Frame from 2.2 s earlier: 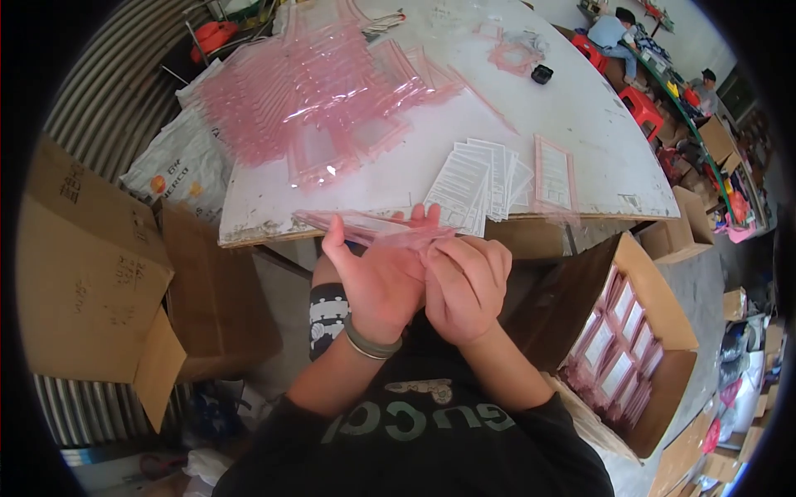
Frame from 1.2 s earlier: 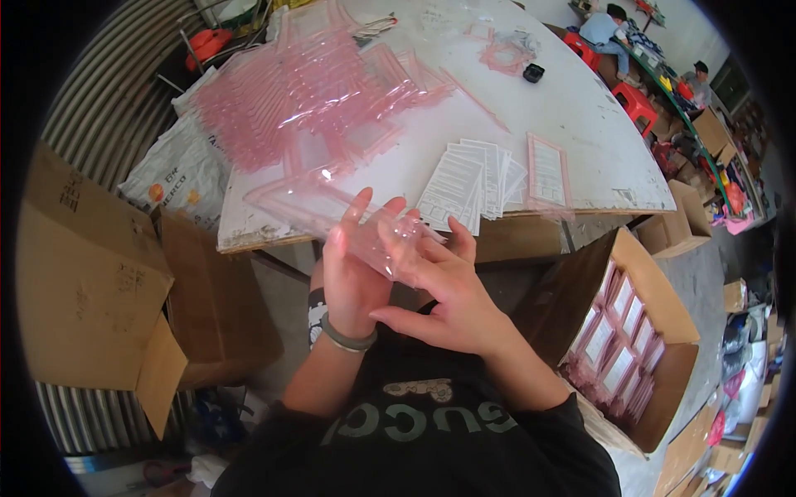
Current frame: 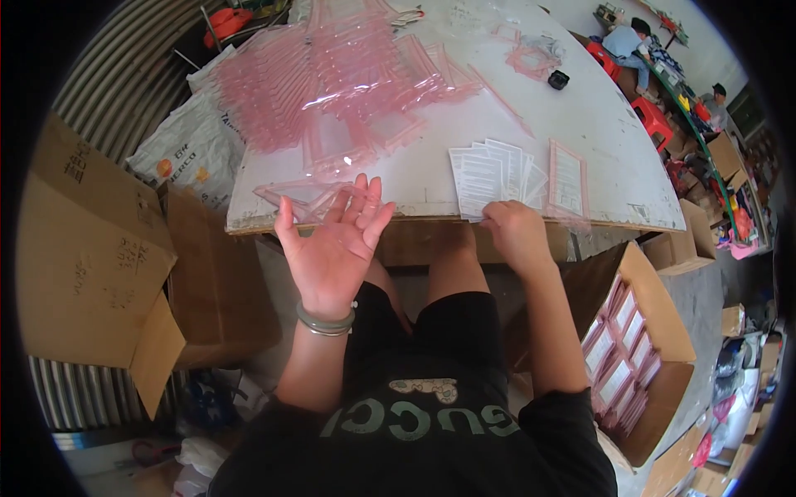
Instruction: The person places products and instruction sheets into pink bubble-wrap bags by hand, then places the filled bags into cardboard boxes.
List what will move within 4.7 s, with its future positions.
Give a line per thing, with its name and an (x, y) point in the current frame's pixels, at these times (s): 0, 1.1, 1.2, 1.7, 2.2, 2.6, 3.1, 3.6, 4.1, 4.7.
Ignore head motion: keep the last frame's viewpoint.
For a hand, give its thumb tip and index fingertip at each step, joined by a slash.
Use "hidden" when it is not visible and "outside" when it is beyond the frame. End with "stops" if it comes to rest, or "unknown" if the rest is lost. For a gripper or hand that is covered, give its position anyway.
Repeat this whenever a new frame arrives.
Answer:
clear pink-edged plastic pouch: (305, 203) (309, 203) (301, 203) (296, 201) (294, 203) (333, 220) (373, 211) (581, 176) (569, 179) (569, 179)
white printed instruction sheet: (478, 184) (430, 249) (426, 250) (404, 258) (386, 254) (331, 216) (377, 209) (584, 174) (569, 175) (569, 175)
clear pink-edged plastic pouch: (501, 101) (501, 101) (501, 101) (501, 101) (501, 101) (501, 101) (501, 101) (501, 101) (504, 94) (392, 226)
left hand: (277, 200)/(348, 183) (261, 212)/(347, 175) (255, 212)/(341, 173) (259, 214)/(335, 171) (254, 229)/(338, 166) (289, 243)/(380, 177) (329, 246)/(409, 190) (391, 190)/(403, 173) (415, 216)/(424, 196) (353, 220)/(440, 208)
right hand: (493, 219)/(493, 217) (498, 272)/(496, 242) (509, 275)/(511, 248) (490, 305)/(487, 271) (476, 301)/(464, 259) (427, 284)/(421, 256) (430, 285)/(425, 267) (595, 214)/(594, 188) (524, 113)/(533, 108) (436, 280)/(438, 260)

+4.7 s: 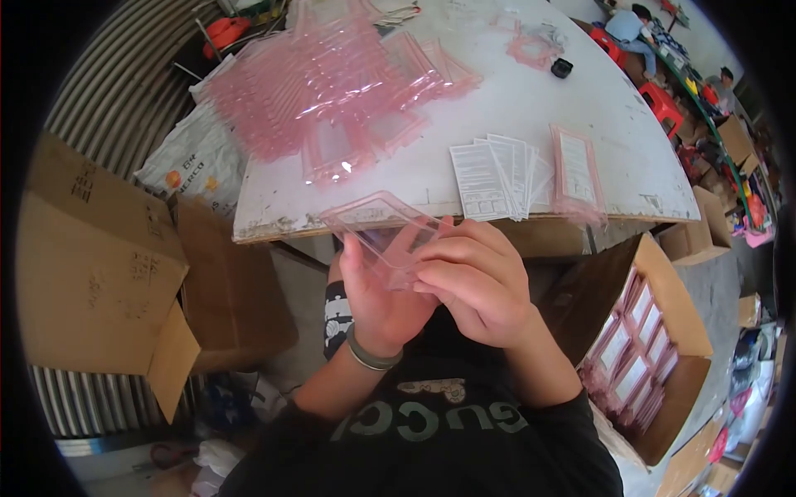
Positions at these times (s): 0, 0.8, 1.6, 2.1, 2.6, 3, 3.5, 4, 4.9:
clear pink-edged plastic pouch: (386, 234) (355, 234) (344, 233) (356, 228) (325, 214) (333, 210) (342, 218) (322, 217) (317, 218)
white printed instruction sheet: (478, 181) (478, 181) (478, 181) (478, 181) (478, 181) (480, 184) (474, 257) (437, 277) (415, 280)
left hand: (344, 230)/(433, 213) (300, 228)/(378, 208) (318, 238)/(379, 196) (334, 234)/(387, 197) (283, 217)/(353, 196) (287, 218)/(366, 201) (293, 215)/(371, 198) (277, 221)/(360, 190) (282, 231)/(360, 190)
right hand: (427, 289)/(427, 270) (397, 272)/(398, 252) (389, 326)/(381, 262) (387, 324)/(381, 251) (486, 223)/(486, 186) (503, 223)/(497, 215) (557, 246)/(553, 237) (521, 304)/(504, 262) (489, 335)/(463, 297)

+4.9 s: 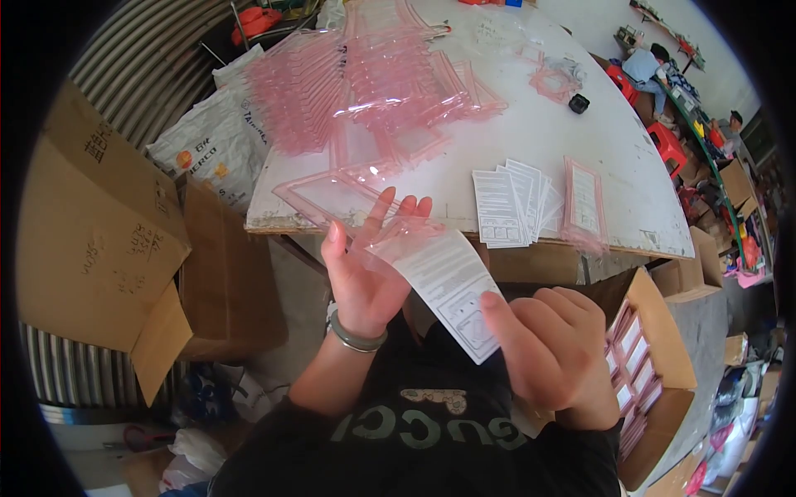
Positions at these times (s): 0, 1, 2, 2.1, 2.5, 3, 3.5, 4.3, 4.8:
clear pink-edged plastic pouch: (351, 214) (380, 228) (589, 192) stops
white printed instruction sheet: (445, 283) (382, 223) (590, 189) stops
clear pink-edged plastic pouch: hidden hidden hidden hidden (382, 33) (374, 34) (376, 37) (444, 66) (377, 119)
left hand: (320, 220)/(395, 193) (359, 256)/(441, 215) (443, 249)/(456, 234) (429, 248)/(442, 233) (384, 196)/(372, 171) (361, 85)/(342, 47) (373, 132)/(334, 100) (360, 140)/(357, 115) (328, 131)/(404, 127)
right hand: (514, 337)/(502, 298) (444, 292)/(437, 270) (471, 93)/(486, 94) (466, 91)/(483, 96) (449, 55)/(461, 53) (385, 22)/(399, 13) (396, 27)/(393, 24) (534, 145)/(531, 126) (424, 201)/(426, 182)

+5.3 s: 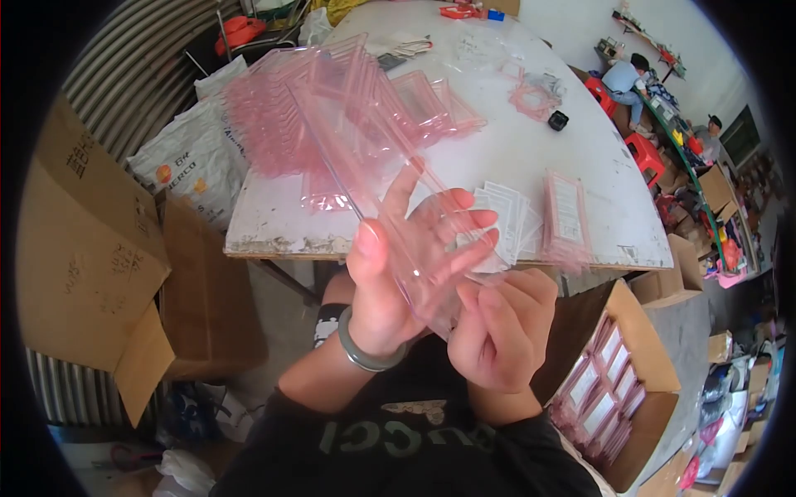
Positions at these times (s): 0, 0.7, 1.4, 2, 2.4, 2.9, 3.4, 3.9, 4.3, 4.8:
clear pink-edged plastic pouch: (388, 205) (487, 197) (291, 263) (323, 263) (313, 255) (315, 255) (352, 268) (376, 264) (588, 197) (575, 214)
white printed instruction sheet: (495, 224) (481, 231) (471, 236) (538, 265) (437, 361) (421, 349) (354, 267) (380, 261) (590, 193) (576, 211)
left hand: (331, 216)/(428, 158) (536, 297)/(516, 166) (248, 262)/(316, 244) (263, 252)/(354, 242) (266, 255)/(356, 240) (269, 263)/(358, 234) (330, 304)/(399, 245) (345, 293)/(419, 243) (439, 252)/(429, 204) (311, 213)/(308, 195)
right hand: (448, 285)/(476, 280) (454, 390)/(495, 269) (483, 275)/(484, 254) (576, 277)/(588, 258) (513, 396)/(532, 393) (492, 375)/(498, 368) (416, 322)/(418, 308) (444, 334)/(439, 315) (605, 257)/(604, 233) (414, 157)/(396, 132)

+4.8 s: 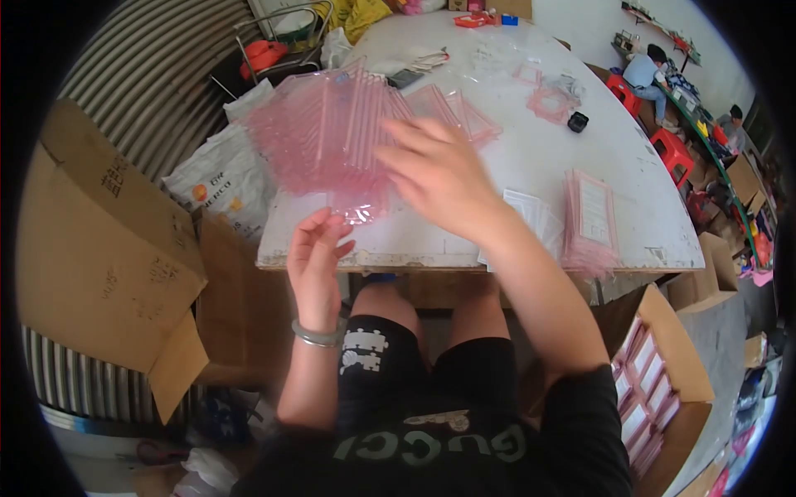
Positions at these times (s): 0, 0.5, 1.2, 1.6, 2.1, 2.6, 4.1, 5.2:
clear pink-edged plastic pouch: (348, 118) (303, 211) (325, 286) (307, 290) (341, 269) (350, 255) (346, 267) (382, 276)
white printed instruction sheet: (502, 234) (502, 234) (502, 234) (502, 234) (502, 234) (501, 232) (414, 318) (389, 266)
left hand: (325, 228)/(324, 212) (268, 232)/(361, 200) (272, 276)/(343, 242) (270, 292)/(324, 235) (326, 280)/(360, 230) (306, 253)/(376, 236) (306, 266)/(390, 236) (353, 315)/(444, 244)
right hand: (414, 172)/(394, 149) (406, 204)/(385, 192) (384, 327)/(384, 304) (358, 358)/(354, 304) (372, 355)/(377, 282) (507, 272)/(509, 247) (468, 351)/(462, 329) (439, 347)/(422, 324)

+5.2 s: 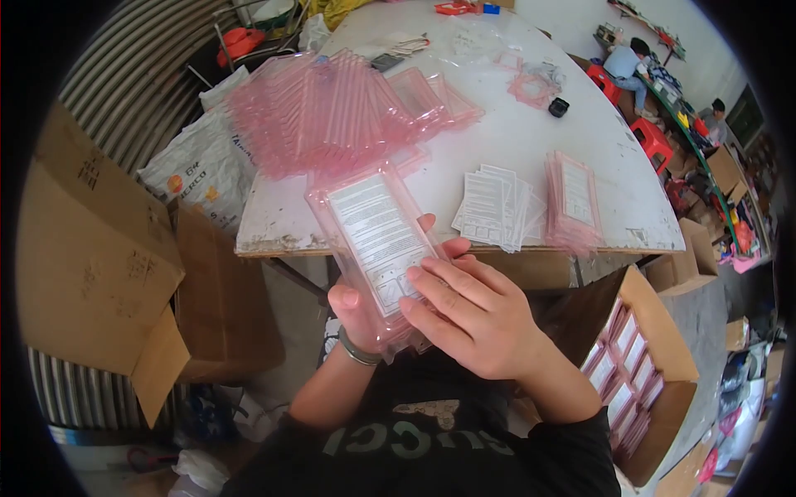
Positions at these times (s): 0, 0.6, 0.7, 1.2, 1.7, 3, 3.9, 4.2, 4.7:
clear pink-edged plastic pouch: (377, 248) (570, 178) stops
white printed instruction sheet: (379, 241) (571, 176) stops
clear pink-edged plastic pouch: hidden hidden (350, 103) (333, 111) (315, 222) (308, 240) (314, 229) (322, 231) (335, 233)
white printed instruction sheet: (481, 209) (481, 209) (481, 209) (481, 209) (481, 209) (481, 209) (481, 209) (481, 212) (423, 311)
left hand: (348, 292)/(436, 218) (350, 230)/(358, 213) (350, 233)/(359, 219) (320, 243)/(326, 228) (242, 225)/(349, 162) (279, 261)/(331, 194) (279, 234)/(335, 208) (287, 228)/(349, 211) (286, 225)/(360, 210)
right hand: (436, 323)/(418, 299) (585, 210)/(581, 186) (541, 185)/(542, 161) (338, 124)/(331, 122) (415, 230)/(411, 213) (363, 336)/(359, 245) (489, 240)/(491, 225) (496, 237)/(496, 239) (523, 319)/(520, 289)

